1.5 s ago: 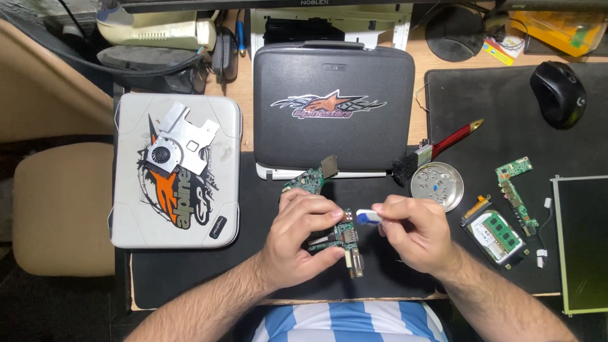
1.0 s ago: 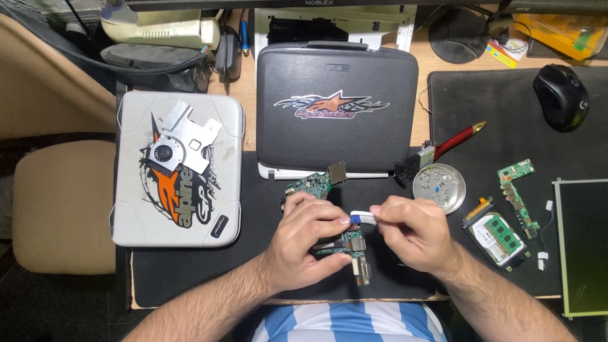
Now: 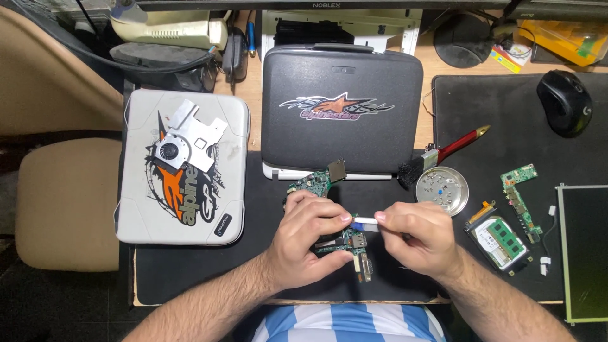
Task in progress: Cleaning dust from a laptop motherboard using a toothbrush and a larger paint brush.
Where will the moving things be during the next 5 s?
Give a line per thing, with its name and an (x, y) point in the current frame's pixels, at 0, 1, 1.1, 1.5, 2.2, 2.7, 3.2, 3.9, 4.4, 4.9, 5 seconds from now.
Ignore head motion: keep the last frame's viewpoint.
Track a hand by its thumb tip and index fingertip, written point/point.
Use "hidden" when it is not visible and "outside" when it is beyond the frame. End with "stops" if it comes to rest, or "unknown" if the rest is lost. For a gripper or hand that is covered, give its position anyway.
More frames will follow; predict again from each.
white and pink toothbrush: (392, 223) (389, 219) (384, 220) (400, 226) (400, 219) (380, 219) (382, 224) (381, 222) (389, 219) (381, 223) (381, 219)
right hand: (381, 218)/(380, 221) (377, 219)/(382, 218) (371, 223)/(374, 221) (386, 222)/(386, 221) (387, 221)/(387, 210) (369, 227)/(369, 218) (378, 224)/(370, 217) (372, 226)/(370, 220) (379, 220)/(378, 210) (370, 228)/(371, 222) (370, 223)/(369, 215)

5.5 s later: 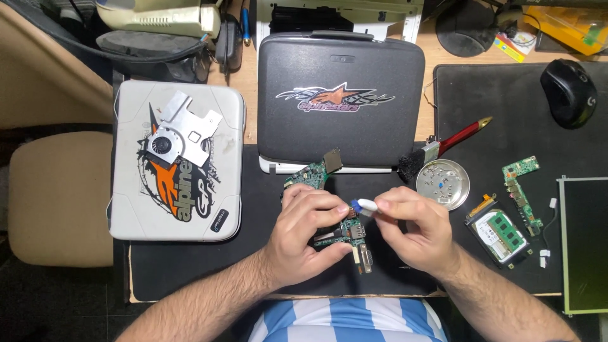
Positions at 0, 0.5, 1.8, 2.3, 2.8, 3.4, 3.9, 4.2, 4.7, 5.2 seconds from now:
white and pink toothbrush: (389, 211) (379, 218) (447, 262) (419, 213) (371, 208) (371, 209) (372, 218) (374, 222) (373, 219) (393, 233)
orange-handled screwdriver: hidden hidden (426, 279) (426, 224) (456, 232) stops
left hand: (352, 246)/(344, 214) (353, 247)/(340, 222) (351, 240)/(346, 217) (346, 245)/(342, 213) (340, 250)/(336, 213) (337, 244)/(336, 215) (340, 249)/(335, 220) (340, 255)/(339, 226) (342, 253)/(337, 225) (344, 252)/(339, 221)
right hand: (376, 215)/(379, 205) (368, 222)/(371, 217) (424, 277)/(416, 262) (413, 222)/(412, 198) (362, 214)/(355, 200) (368, 214)/(366, 208) (367, 223)/(370, 220) (370, 229)/(370, 225) (366, 226)/(368, 221) (388, 231)/(381, 234)

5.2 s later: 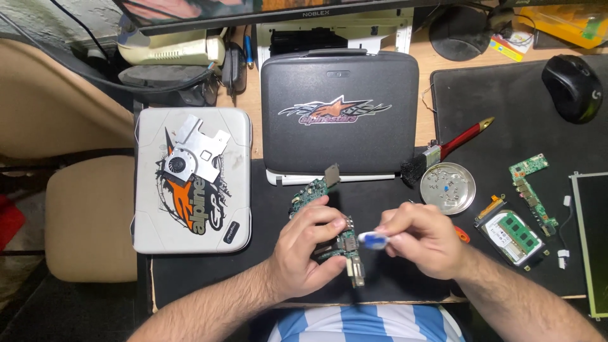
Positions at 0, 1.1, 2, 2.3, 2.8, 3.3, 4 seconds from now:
green laptop motherboard: (333, 226) (328, 225) (329, 226) (330, 227) (318, 210) (336, 208) (344, 207)
white and pink toothbrush: (394, 237) (377, 235) (391, 230) (383, 237) (383, 229) (403, 202) (409, 197)
left hand: (346, 257)/(340, 227) (346, 251)/(337, 225) (347, 254)/(337, 224) (351, 250)/(341, 225) (351, 241)/(338, 219) (333, 224)/(316, 204) (318, 199)/(320, 191)
right hand: (389, 235)/(383, 238) (372, 239)/(368, 234) (382, 232)/(383, 226) (376, 239)/(375, 237) (363, 270)/(361, 229) (381, 203)/(380, 210) (383, 207)/(385, 190)

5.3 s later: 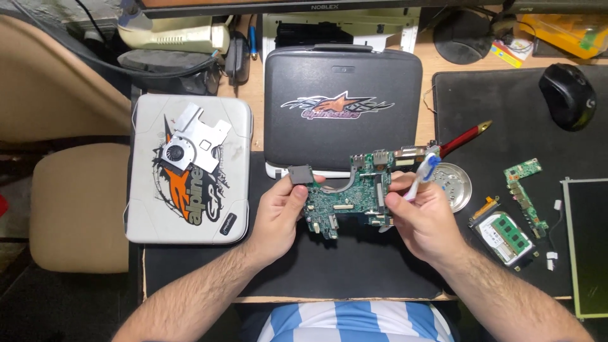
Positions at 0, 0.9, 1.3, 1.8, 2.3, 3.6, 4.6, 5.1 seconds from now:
green laptop motherboard: (347, 197) (360, 219) (344, 256) (339, 248) (339, 250) (353, 267) stops
white and pink toothbrush: (411, 193) (411, 190) (379, 221) (400, 184) (397, 187) (408, 178) (399, 183) (402, 180)
left hand: (297, 180)/(316, 170) (324, 232)/(338, 195) (339, 218)/(348, 214) (322, 191)/(336, 192) (320, 191)/(335, 186) (341, 212)/(360, 198) (336, 210)/(355, 194) (337, 208)/(354, 193)
right hand: (387, 194)/(389, 185) (382, 199)/(381, 192) (355, 239)/(349, 231) (391, 199)/(381, 177) (401, 199)/(402, 181) (394, 183)/(399, 170) (386, 186)/(390, 177) (391, 181)/(394, 174)

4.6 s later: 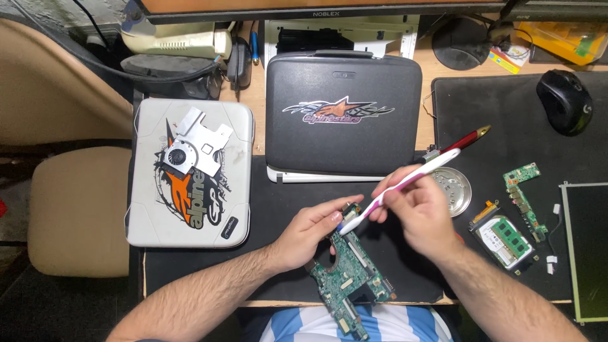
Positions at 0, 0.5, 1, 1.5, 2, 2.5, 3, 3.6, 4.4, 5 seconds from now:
white and pink toothbrush: (399, 188) (402, 185) (429, 177) (401, 186) (410, 176) (396, 185) (403, 181) (412, 176) (396, 185) (394, 185)
right hand: (386, 191)/(390, 183) (391, 186)/(394, 179) (423, 172)/(427, 166) (390, 185)/(395, 178) (403, 173)/(407, 168) (386, 184)/(392, 178) (394, 177)/(398, 174) (403, 173)/(408, 168) (385, 185)/(390, 176) (383, 185)/(388, 176)

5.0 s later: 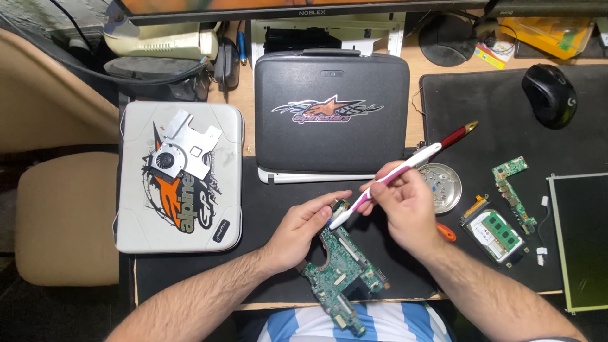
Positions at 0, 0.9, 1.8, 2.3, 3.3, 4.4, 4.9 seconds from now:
green laptop motherboard: (342, 267) (342, 266) (343, 264) (344, 261) (338, 261) (329, 262) (336, 255)
white and pink toothbrush: (385, 183) (386, 182) (408, 173) (394, 174) (350, 235) stops
red-handled paint brush: (433, 149) (433, 149) (433, 149) (433, 149) (433, 149) (424, 166) (405, 213)
left hand: (330, 206)/(348, 192) (330, 204)/(349, 190) (328, 203)/(346, 189) (329, 204)/(347, 188) (320, 204)/(333, 218) (315, 192)/(326, 210) (311, 191)/(320, 203)
right hand: (374, 183)/(379, 175) (376, 182)/(382, 173) (400, 169)/(404, 162) (381, 173)/(387, 166) (362, 206)/(355, 190) (448, 174)/(458, 161) (392, 223)/(429, 208)

